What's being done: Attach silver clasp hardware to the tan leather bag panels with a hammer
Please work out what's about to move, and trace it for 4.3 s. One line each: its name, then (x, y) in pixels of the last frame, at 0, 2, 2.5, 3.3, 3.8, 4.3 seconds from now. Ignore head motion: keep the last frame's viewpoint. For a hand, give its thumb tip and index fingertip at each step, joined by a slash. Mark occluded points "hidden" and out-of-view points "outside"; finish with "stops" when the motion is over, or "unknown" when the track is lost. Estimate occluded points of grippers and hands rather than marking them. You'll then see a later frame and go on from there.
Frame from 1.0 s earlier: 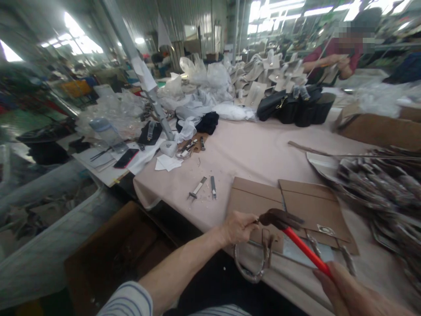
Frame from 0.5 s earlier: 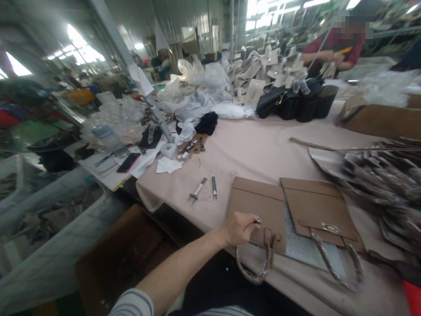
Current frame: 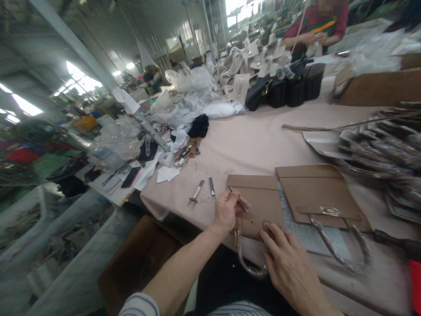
tan leather bag panel with silver clasp: (319, 197) (319, 197) (319, 197) (266, 203) (262, 199) (263, 198)
thin metal punch: (238, 199) (218, 195) stops

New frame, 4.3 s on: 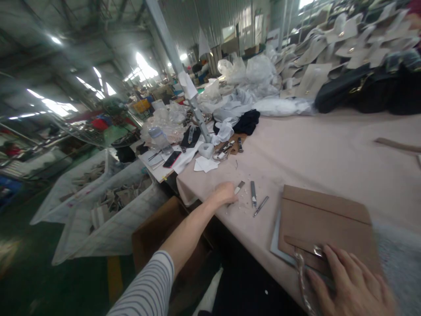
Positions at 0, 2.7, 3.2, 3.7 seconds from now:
tan leather bag panel with silver clasp: (327, 231) (339, 252) (339, 255) (329, 245)
flat pronged metal punch with crosspiece: (237, 190) (272, 229) (278, 229) (278, 221)
left hand: (234, 197)/(232, 196) (289, 245)/(284, 240) (296, 247)/(293, 242) (292, 233)/(289, 231)
right hand: (311, 269)/(322, 241) (298, 275)/(294, 258) (296, 271)/(295, 269) (300, 266)/(297, 265)

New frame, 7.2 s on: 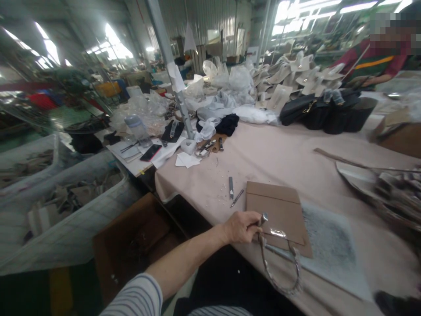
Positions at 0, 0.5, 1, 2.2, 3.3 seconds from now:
tan leather bag panel with silver clasp: (278, 216) (278, 216) (278, 216) (278, 229) (273, 230)
flat pronged metal punch with crosspiece: (262, 220) (262, 221) (259, 222) (276, 217) (268, 222)
left hand: (260, 230)/(261, 228) (258, 230)/(260, 227) (260, 231)/(262, 228) (290, 225)/(287, 226) (281, 237)/(280, 236)

